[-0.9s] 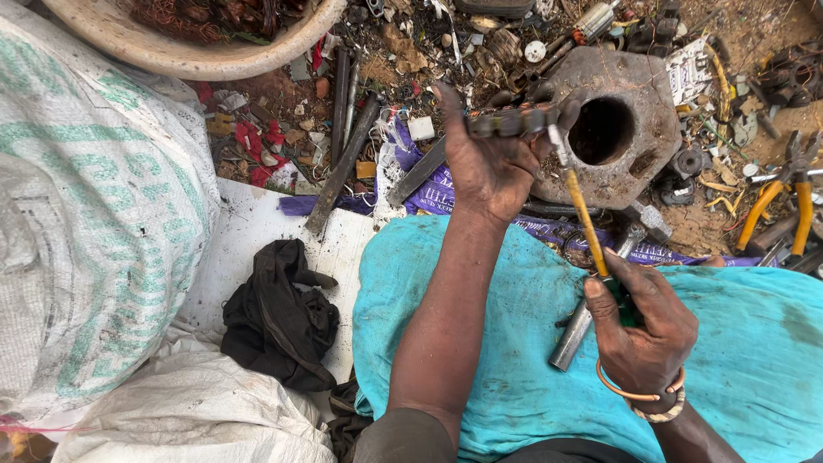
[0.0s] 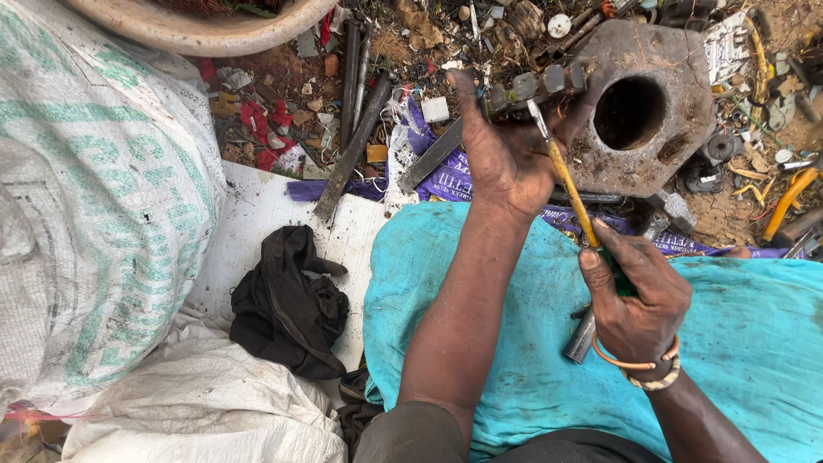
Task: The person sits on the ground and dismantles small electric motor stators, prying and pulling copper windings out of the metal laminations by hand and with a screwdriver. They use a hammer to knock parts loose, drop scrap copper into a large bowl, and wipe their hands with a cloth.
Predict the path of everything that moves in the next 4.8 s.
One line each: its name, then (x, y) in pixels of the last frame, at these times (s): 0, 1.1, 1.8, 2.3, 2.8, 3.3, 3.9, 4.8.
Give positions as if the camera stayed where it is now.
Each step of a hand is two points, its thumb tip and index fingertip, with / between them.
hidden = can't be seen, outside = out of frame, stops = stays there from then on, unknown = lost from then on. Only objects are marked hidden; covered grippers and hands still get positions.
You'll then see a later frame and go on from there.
copper-wound motor stator: (531, 90) (563, 76) (560, 93) (551, 104) (546, 106) (547, 122) stops
yellow-shafted screwdriver with green handle: (579, 208) (603, 185) (703, 231) (654, 257) (644, 243) (684, 248) (643, 280) (676, 237)
left hand: (454, 78)/(540, 51) (498, 71)/(578, 51) (548, 88)/(521, 53) (549, 108)/(521, 90) (557, 116)/(512, 99) (544, 125)/(521, 103) (517, 123)/(516, 105) (526, 115)/(506, 103)
right hand: (586, 254)/(602, 225) (621, 232)/(617, 202) (709, 286)/(730, 263) (669, 314)/(699, 292) (646, 302)/(678, 276) (716, 292)/(726, 258) (672, 333)/(693, 305) (733, 305)/(691, 258)

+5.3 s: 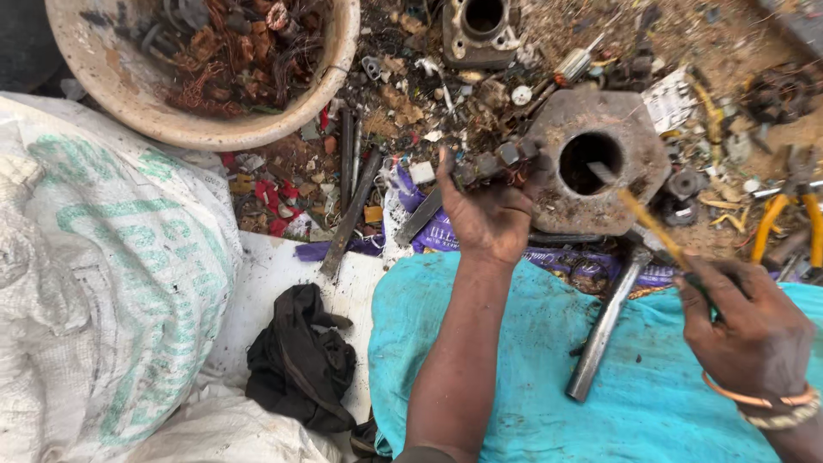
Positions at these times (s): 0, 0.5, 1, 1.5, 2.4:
copper-wound motor stator: (498, 163) (528, 183) (537, 201) (545, 213) (543, 214)
yellow-shafted screwdriver with green handle: (666, 243) (634, 247) (633, 242) (633, 237) (639, 212)
left hand: (440, 154)/(498, 133) (468, 166)/(507, 170) (482, 183)/(520, 186) (522, 208)/(526, 194) (542, 219)/(521, 200)
right hand: (687, 289)/(695, 262) (599, 276)/(619, 256) (602, 215)/(607, 205) (574, 261)/(571, 242) (595, 243)/(606, 220)

